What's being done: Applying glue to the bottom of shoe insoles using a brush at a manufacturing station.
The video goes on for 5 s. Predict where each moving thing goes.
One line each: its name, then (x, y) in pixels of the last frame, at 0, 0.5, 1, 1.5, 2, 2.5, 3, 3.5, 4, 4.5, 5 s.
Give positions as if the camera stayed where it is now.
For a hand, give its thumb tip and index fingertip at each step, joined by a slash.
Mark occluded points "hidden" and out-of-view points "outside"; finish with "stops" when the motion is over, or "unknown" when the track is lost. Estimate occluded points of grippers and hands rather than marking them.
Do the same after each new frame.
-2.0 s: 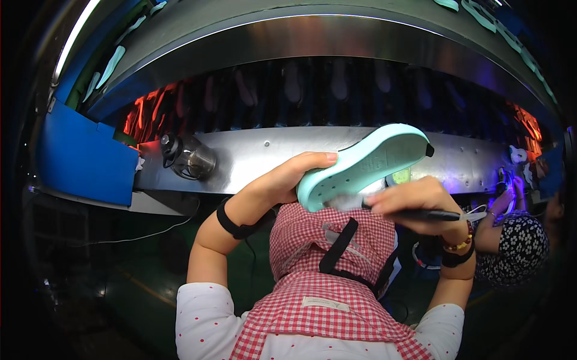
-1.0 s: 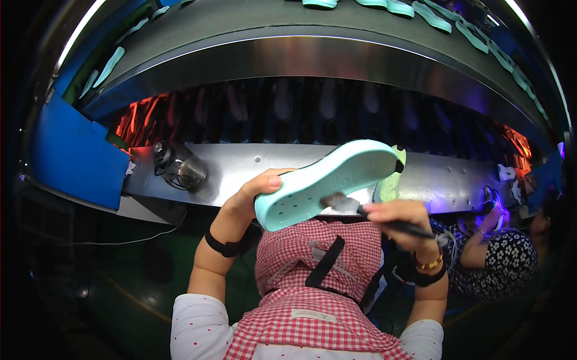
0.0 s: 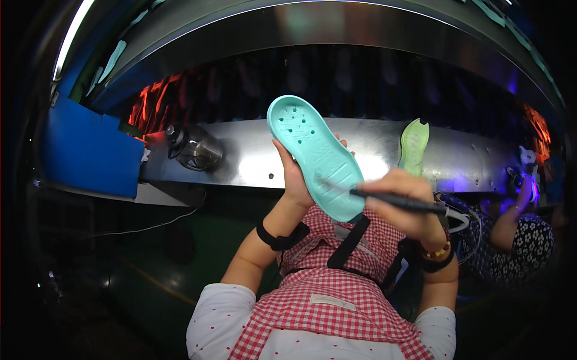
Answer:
black-handled glue brush: (380, 196) (378, 228) (379, 194) (376, 213) (382, 229) (395, 224) (412, 202) (406, 167) (363, 168) (422, 172) (420, 162)
turquoise shoe sole: (316, 157) (302, 142) (309, 127) (334, 116) (351, 117) (369, 181) (354, 168) (364, 155) (345, 155) (309, 124) (130, 39)
left hand: (273, 139)/(328, 123) (249, 136)/(311, 106) (265, 131)/(317, 110) (287, 138)/(336, 120) (305, 123)/(346, 119) (353, 165)/(366, 171) (339, 157)/(351, 159) (338, 152)/(358, 152) (329, 153)/(346, 147) (264, 137)/(301, 122) (126, 42)/(149, 28)
right hand: (369, 206)/(364, 191) (375, 230)/(368, 218) (386, 199)/(377, 186) (377, 218)/(369, 203) (378, 231)/(373, 219) (395, 226)/(383, 224) (407, 210)/(400, 199) (402, 167)/(396, 157) (358, 177)/(364, 155) (453, 182)/(435, 160) (446, 170)/(432, 153)

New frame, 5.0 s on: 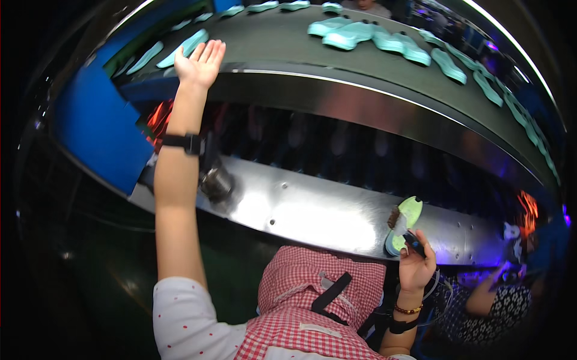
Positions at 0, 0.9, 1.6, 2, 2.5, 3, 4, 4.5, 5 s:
black-handled glue brush: (408, 237) (418, 249) (416, 250) (420, 254) (420, 253) (420, 237) (368, 271) (389, 244) (385, 271)
turquoise shoe sole: hidden (326, 18) (345, 18) (428, 46) (426, 76) (339, 217) (343, 219) (356, 228) (340, 201)
turquoise shoe sole: hidden (353, 30) (387, 35) (470, 76) (476, 85) hidden hidden hidden hidden
turquoise shoe sole: hidden (361, 36) (361, 36) (458, 73) (491, 91) hidden hidden hidden hidden
turquoise shoe sole: hidden (388, 46) (388, 46) (478, 88) (504, 106) hidden hidden hidden hidden
turquoise shoe sole: hidden (448, 63) (448, 63) (509, 108) (517, 117) hidden hidden hidden hidden
left hand: (181, 49)/(204, 44) (334, 41)/(312, 37) (372, 46)/(349, 42) (445, 84)/(441, 74) (410, 76)/(399, 69) (317, 203)/(350, 209) (316, 198)/(350, 202) (325, 199)/(365, 206) (289, 186)/(350, 183)
right hand: (428, 245)/(420, 230) (431, 260)/(425, 249) (429, 262)/(424, 251) (432, 263)/(427, 252) (423, 260)/(424, 250) (425, 241)/(425, 232) (363, 270)/(362, 260) (374, 259)/(375, 244) (373, 277)/(374, 265)

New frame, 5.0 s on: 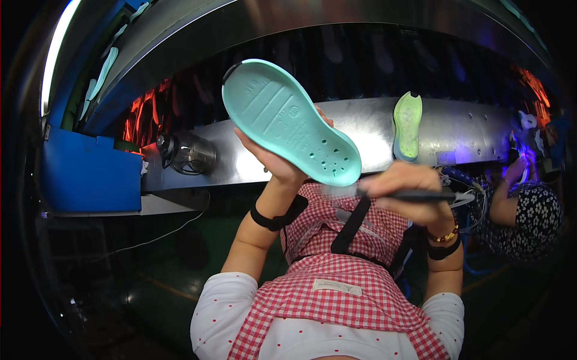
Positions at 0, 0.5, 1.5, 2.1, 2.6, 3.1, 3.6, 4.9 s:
black-handled glue brush: (388, 193) (380, 195) (386, 212) (392, 216) (368, 188) (360, 226) (374, 197) (389, 194)
turquoise shoe sole: (290, 123) (291, 120) (366, 167) (339, 159) (335, 165) (314, 153) (296, 130) (354, 103)
left hand: (235, 131)/(303, 97) (230, 125)/(299, 88) (335, 154)/(358, 154) (286, 142)/(319, 141) (293, 145)/(342, 137) (269, 139)/(322, 122) (235, 128)/(298, 97) (300, 109)/(340, 103)
right hand: (375, 203)/(369, 188) (377, 200)/(370, 185) (385, 217)/(377, 210) (388, 221)/(383, 211) (366, 189)/(365, 178) (351, 221)/(344, 210) (375, 201)/(370, 187) (382, 201)/(376, 186)

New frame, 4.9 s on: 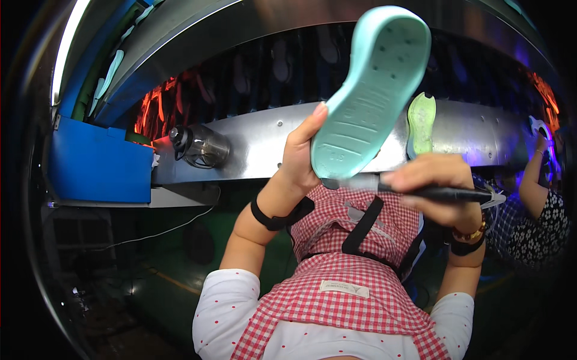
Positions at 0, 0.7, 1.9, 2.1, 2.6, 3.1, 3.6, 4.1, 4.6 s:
black-handled glue brush: (406, 189) (417, 203) (410, 170) (441, 137) (444, 143) (442, 145) (442, 154) (441, 141) (437, 140)
turquoise shoe sole: (371, 97) (373, 166) (324, 123) (208, 59) (114, 62) stops
turquoise shoe sole: hidden hidden outside outside outside outside outside outside (361, 147)
left hand: (318, 100)/(358, 96) (353, 146)/(366, 156) (290, 133)/(319, 122) (159, 93)/(195, 61) outside outside outside (263, 25)/(270, 13) (311, 127)/(353, 126)
right hand: (399, 196)/(393, 181) (420, 206)/(409, 200) (418, 175)/(411, 159) (461, 143)/(449, 129) (454, 143)/(445, 132) (446, 148)/(441, 135) (445, 157)/(439, 146) (434, 143)/(432, 130) (433, 143)/(429, 131)

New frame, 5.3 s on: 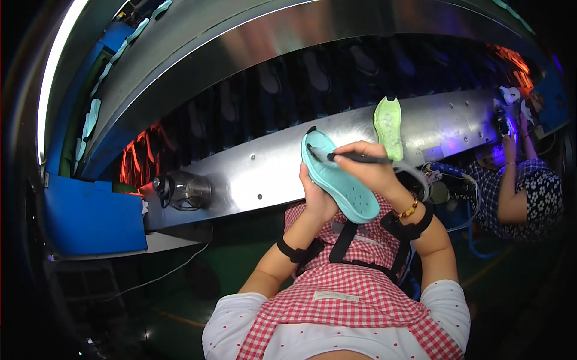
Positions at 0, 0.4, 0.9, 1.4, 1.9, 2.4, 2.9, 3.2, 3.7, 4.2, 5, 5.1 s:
black-handled glue brush: (347, 157) (369, 169) (369, 205) (367, 206) (366, 189) (367, 218) (380, 208) (381, 200) (364, 184) (354, 203) (354, 195) (356, 207)
turquoise shoe sole: (338, 175) (326, 178) (308, 166) (282, 158) (284, 151) (355, 163) (343, 191) (330, 182) (315, 194) (307, 183) (295, 151) (290, 148)
left hand: (302, 162)/(337, 152) (288, 157)/(334, 149) (264, 159)/(316, 138) (230, 166)/(285, 125) (238, 158)/(290, 126) (315, 164)/(343, 163) (308, 177)/(331, 177) (283, 173)/(313, 173) (271, 164)/(321, 152) (251, 164)/(305, 137) (263, 169)/(307, 139) (267, 164)/(305, 138)
right hand: (343, 162)/(340, 152) (359, 181)/(353, 171) (361, 212)/(350, 202) (368, 210)/(360, 199) (369, 193)/(359, 182) (368, 229)/(357, 219) (381, 220)/(370, 211) (380, 210)/(373, 201) (354, 193)/(350, 182) (348, 216)/(341, 204) (359, 202)/(350, 191) (358, 206)/(350, 194)

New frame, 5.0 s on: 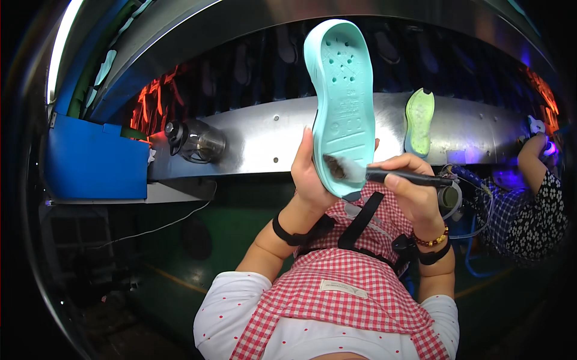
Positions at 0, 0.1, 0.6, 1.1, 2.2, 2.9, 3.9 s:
black-handled glue brush: (386, 175) (387, 187) (397, 175) (404, 212) (427, 138) (443, 127) hidden
turquoise shoe sole: (343, 110) (336, 107) (352, 95) (381, 153) (361, 147) (108, 44) (97, 75)
left hand: (295, 126)/(348, 105) (300, 123)/(345, 104) (311, 117)/(339, 91) (359, 135)/(378, 136) (349, 137)/(373, 138) (109, 77)/(127, 44) outside
right hand: (390, 183)/(383, 170) (389, 186)/(382, 172) (392, 191)/(384, 175) (397, 216)/(388, 209) (423, 140)/(418, 126) (457, 132)/(449, 118) (424, 139)/(414, 129)

